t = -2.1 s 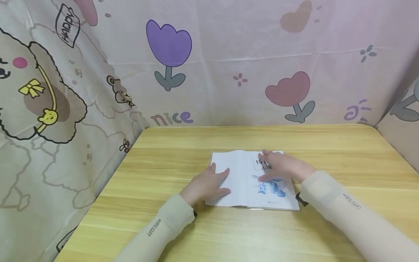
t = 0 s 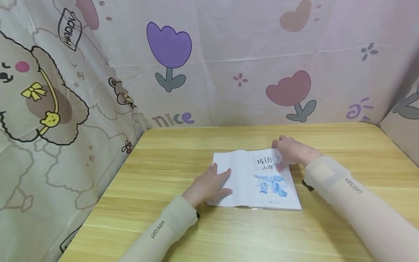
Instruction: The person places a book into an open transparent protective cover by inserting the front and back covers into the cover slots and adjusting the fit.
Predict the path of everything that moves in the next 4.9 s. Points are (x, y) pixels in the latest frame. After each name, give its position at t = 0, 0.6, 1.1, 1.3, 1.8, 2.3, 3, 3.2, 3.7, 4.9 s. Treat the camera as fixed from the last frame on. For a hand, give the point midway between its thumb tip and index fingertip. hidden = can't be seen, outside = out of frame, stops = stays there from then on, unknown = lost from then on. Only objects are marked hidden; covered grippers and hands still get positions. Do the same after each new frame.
yellow paperback book: (253, 179) (253, 179) (253, 177) (254, 177) (260, 174) (258, 172) (251, 172) (250, 172) (247, 172) (239, 175)
right hand: (272, 162) (273, 160) (275, 158) (281, 162) (289, 161) (281, 153) (262, 151) (260, 151) (252, 151) (239, 154)

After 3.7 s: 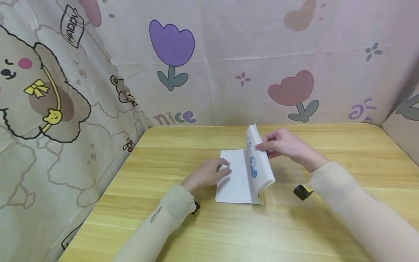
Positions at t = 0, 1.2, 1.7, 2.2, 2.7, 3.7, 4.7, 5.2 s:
yellow paperback book: (249, 172) (242, 175) (239, 177) (238, 177) (239, 178) (247, 174) (245, 175) (242, 177)
left hand: (227, 169) (233, 164) (227, 168) (225, 168) (223, 171) (211, 177) (230, 157) (253, 161)
right hand: (255, 151) (241, 154) (234, 157) (231, 157) (233, 155) (264, 153) (266, 157) (260, 163)

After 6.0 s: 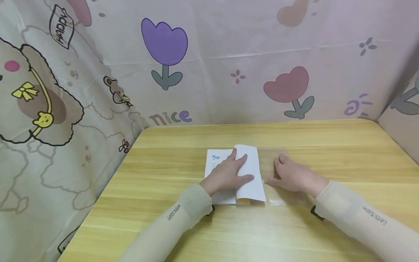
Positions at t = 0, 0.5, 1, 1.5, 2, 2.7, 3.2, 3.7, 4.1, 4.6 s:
left hand: (247, 165) (249, 168) (251, 170) (250, 170) (251, 171) (252, 172) stops

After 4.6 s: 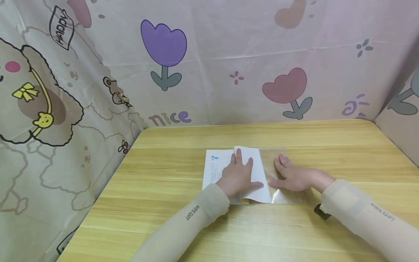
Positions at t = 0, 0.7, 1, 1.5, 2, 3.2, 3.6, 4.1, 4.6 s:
yellow paperback book: (236, 175) (236, 175) (237, 175) (239, 175) (242, 176) (246, 175) (245, 175) (247, 175) (251, 175)

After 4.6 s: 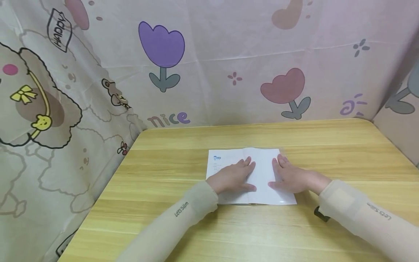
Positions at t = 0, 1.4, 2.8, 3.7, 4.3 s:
yellow paperback book: (250, 176) (254, 175) (265, 174) (262, 171) (251, 173)
right hand: (268, 172) (281, 169) (295, 165) (287, 143) (265, 150)

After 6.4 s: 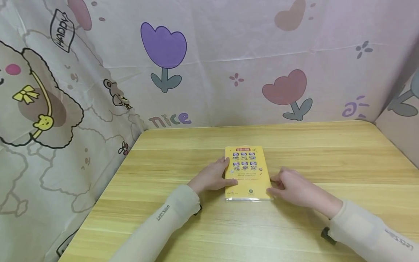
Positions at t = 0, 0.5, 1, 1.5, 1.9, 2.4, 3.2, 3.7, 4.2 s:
yellow paperback book: (248, 172) (248, 171) (248, 171) (247, 171) (246, 172) (245, 172) (242, 174) (240, 173) (238, 173)
transparent plastic book cover: (248, 172) (248, 171) (248, 171) (247, 171) (246, 172) (245, 172) (242, 174) (240, 173) (238, 173)
right hand: (265, 188) (264, 188) (264, 186) (260, 196) (259, 196) (257, 195) (257, 197) (259, 183) (274, 170)

